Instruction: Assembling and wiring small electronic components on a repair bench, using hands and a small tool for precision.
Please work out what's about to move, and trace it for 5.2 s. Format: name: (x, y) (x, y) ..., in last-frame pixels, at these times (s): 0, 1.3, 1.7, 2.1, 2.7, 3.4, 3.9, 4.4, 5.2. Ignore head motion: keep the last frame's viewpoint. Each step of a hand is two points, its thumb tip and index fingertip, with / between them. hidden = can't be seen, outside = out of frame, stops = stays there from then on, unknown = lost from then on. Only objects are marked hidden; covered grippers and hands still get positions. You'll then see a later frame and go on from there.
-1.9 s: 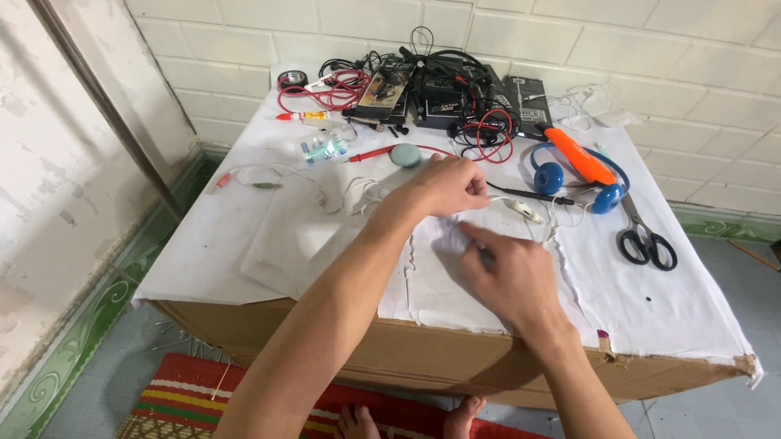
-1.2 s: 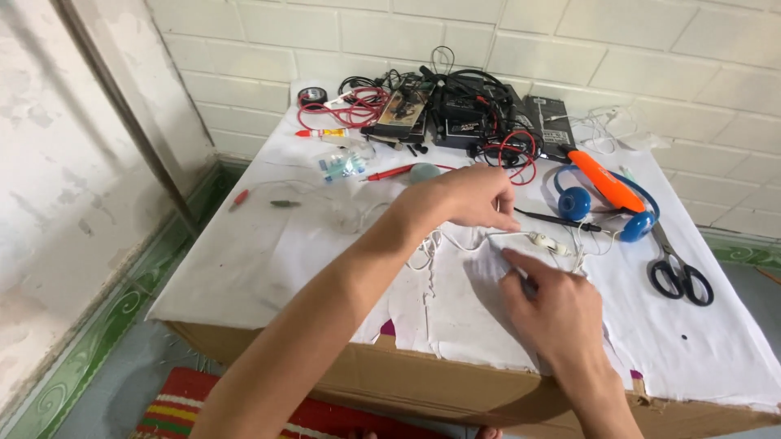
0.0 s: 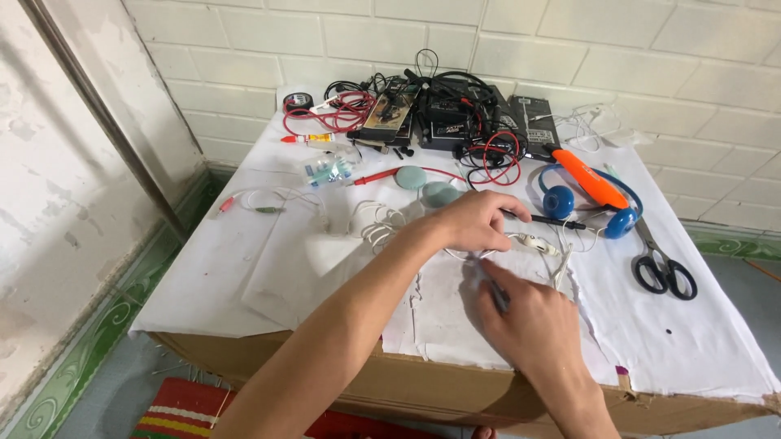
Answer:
white audio cable with pink and green plugs: (384, 228) (386, 230) (377, 222) (385, 227) (428, 250) (405, 256) (396, 246) (409, 257) (433, 242)
light blue craft knife: (493, 289) (496, 285) (498, 287) (497, 288) (509, 287) (503, 297) (439, 225) (547, 195) (529, 225)
left hand: (500, 247)/(526, 224) (513, 227)/(525, 189) (495, 259)/(484, 239) (510, 256)/(512, 253) (439, 269)/(445, 239) (407, 269)/(438, 223) (381, 267)/(376, 240) (368, 267)/(374, 222) (437, 263)/(447, 220)
right hand: (483, 286)/(486, 267) (493, 288)/(496, 268) (493, 293)/(493, 277) (493, 290)/(492, 270) (505, 299)/(507, 276) (504, 309)/(500, 285) (437, 259)/(451, 239) (512, 228)/(533, 232) (524, 233)/(542, 241)

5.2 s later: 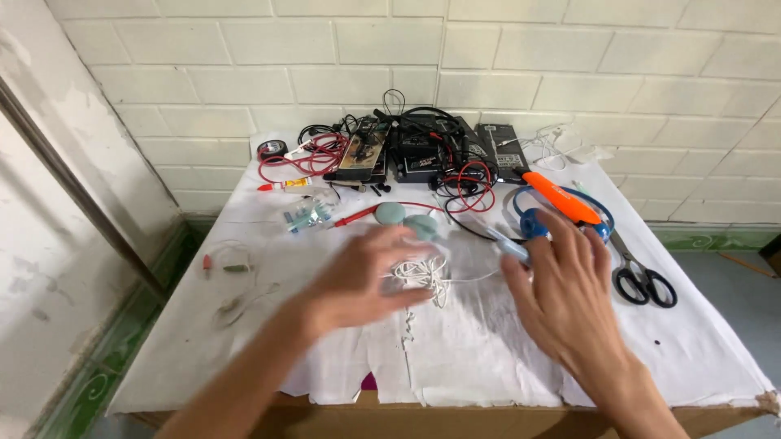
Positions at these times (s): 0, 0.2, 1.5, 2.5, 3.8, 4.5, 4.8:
white audio cable with pink and green plugs: (421, 276) (435, 288) (437, 281) (444, 281) (439, 286) stops
light blue craft knife: (512, 249) (503, 282) (465, 285) (474, 278) (472, 287) (454, 290) (459, 293)
left hand: (428, 297)/(432, 251) (441, 298)/(450, 275) (420, 288)/(423, 275) (461, 341)/(435, 291) (421, 327)/(420, 289) (413, 332)/(413, 302) (408, 351)/(415, 307)
right hand: (509, 259)/(528, 263) (516, 308)/(512, 275) (472, 308)/(460, 283) (491, 291)/(479, 272) (492, 305)/(480, 286) (485, 314)/(467, 293) (480, 311)/(471, 296)

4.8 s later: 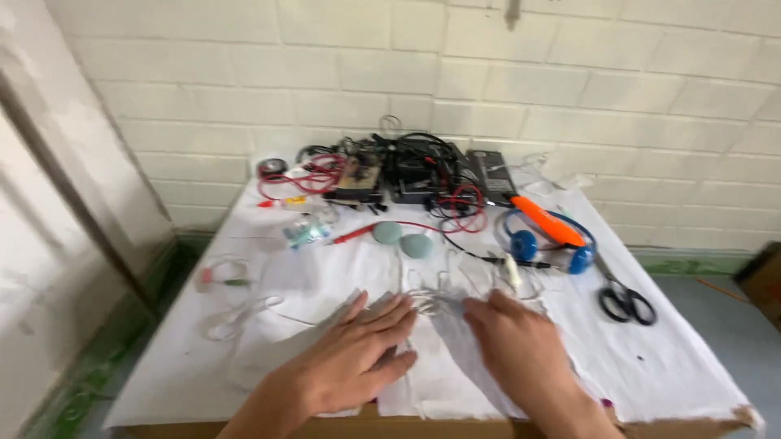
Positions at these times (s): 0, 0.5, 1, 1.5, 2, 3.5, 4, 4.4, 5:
white audio cable with pink and green plugs: (433, 299) (416, 293) (427, 282) (461, 284) (467, 289) (470, 296) stops
light blue craft knife: (456, 305) (430, 295) (387, 301) (448, 308) (420, 308) (435, 388) (405, 345) (432, 340) (435, 339)
left hand: (409, 361)/(414, 318) (354, 344)/(375, 303) (305, 341)/(306, 296) (361, 341)/(334, 294) (376, 373)/(362, 317) (364, 368)/(360, 358) (350, 393)/(355, 363) (357, 395)/(356, 363) outside/(342, 371)
right hand: (477, 323)/(468, 308) (447, 311)/(445, 294) (409, 328)/(387, 314) (460, 330)/(459, 319) (438, 338)/(429, 312) (442, 397)/(440, 370) (427, 371)/(425, 347) (449, 351)/(440, 335) (453, 360)/(446, 343)

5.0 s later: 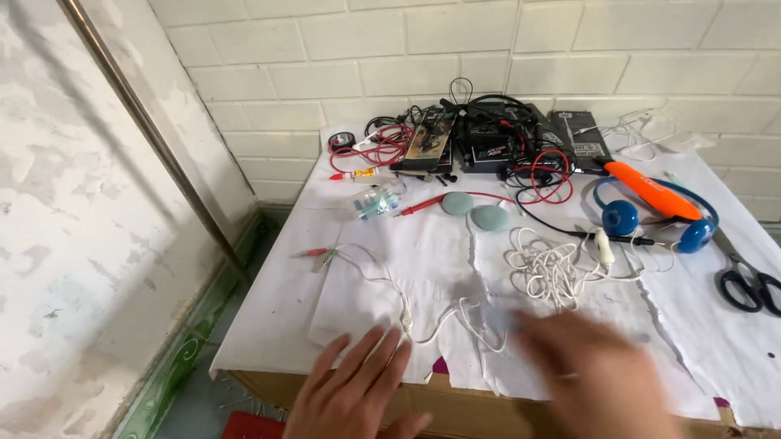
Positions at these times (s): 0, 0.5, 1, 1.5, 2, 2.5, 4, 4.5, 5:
light blue craft knife: (503, 320) (477, 305) (465, 303) (523, 302) (486, 340) (442, 323) (487, 297) (464, 295) (466, 283)
left hand: (428, 413)/(405, 344) (396, 344)/(408, 329) (409, 320)/(412, 316) (408, 332)/(413, 326) (413, 320)/(408, 317) (422, 344)/(416, 336) (410, 330)/(414, 325) (418, 305)/(411, 311) (436, 281)/(439, 285)
right hand: (523, 342)/(515, 324) (493, 330)/(484, 312) (488, 317)/(485, 301) (530, 324)/(529, 313) (518, 376)/(511, 360) (442, 362)/(445, 354) (500, 316)/(501, 316) (486, 324)/(487, 314) (476, 302)/(477, 287)

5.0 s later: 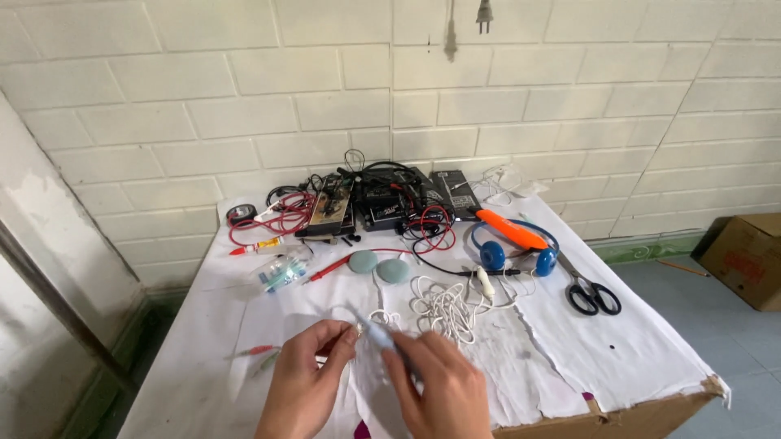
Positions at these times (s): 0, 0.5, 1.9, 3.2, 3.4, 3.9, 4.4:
light blue craft knife: (379, 335) (396, 337) (441, 354) (402, 357) (399, 361) (390, 370) (375, 362)
left hand: (354, 339)/(358, 342) (362, 347)/(364, 352) outside/(366, 349) (368, 361)/(363, 366) (374, 358)/(376, 372) (344, 383)/(347, 373) (346, 375)/(341, 376)
right hand: (390, 352)/(390, 337) (407, 352)/(408, 352) (450, 369)/(453, 365) (403, 374)/(405, 373) (408, 373)/(418, 377) (400, 381)/(405, 380) (386, 386)/(396, 394)

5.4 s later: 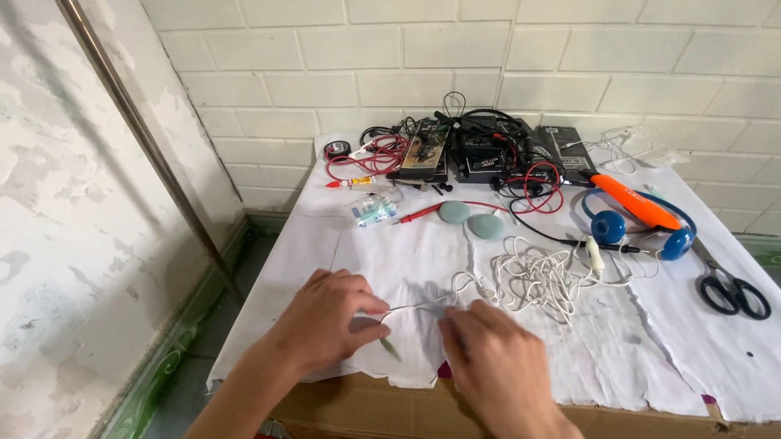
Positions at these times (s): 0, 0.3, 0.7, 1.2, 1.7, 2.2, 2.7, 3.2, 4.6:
white audio cable with pink and green plugs: (535, 278) (531, 280) (533, 281) (534, 279) (531, 274) (531, 277) (533, 275) (534, 275) (518, 276)
light blue craft knife: (448, 315) (400, 323) (416, 317) (431, 304) (416, 316) (443, 315) (459, 312) (483, 312) (642, 298)
left hand: (386, 333)/(383, 318) (380, 328)/(373, 335) (390, 339)/(392, 330) (392, 321)/(391, 322) (403, 321)/(397, 327) (413, 330)/(410, 341) (414, 325)/(415, 328) (415, 327)/(415, 328) (369, 416)/(342, 326)
right hand: (450, 325)/(452, 327) (413, 339)/(424, 345) (431, 332)/(435, 332) (436, 315)/(441, 311) (420, 334)/(426, 339) (448, 329)/(451, 326) (458, 324)/(460, 323) (479, 318)/(482, 312) (645, 373)/(667, 294)

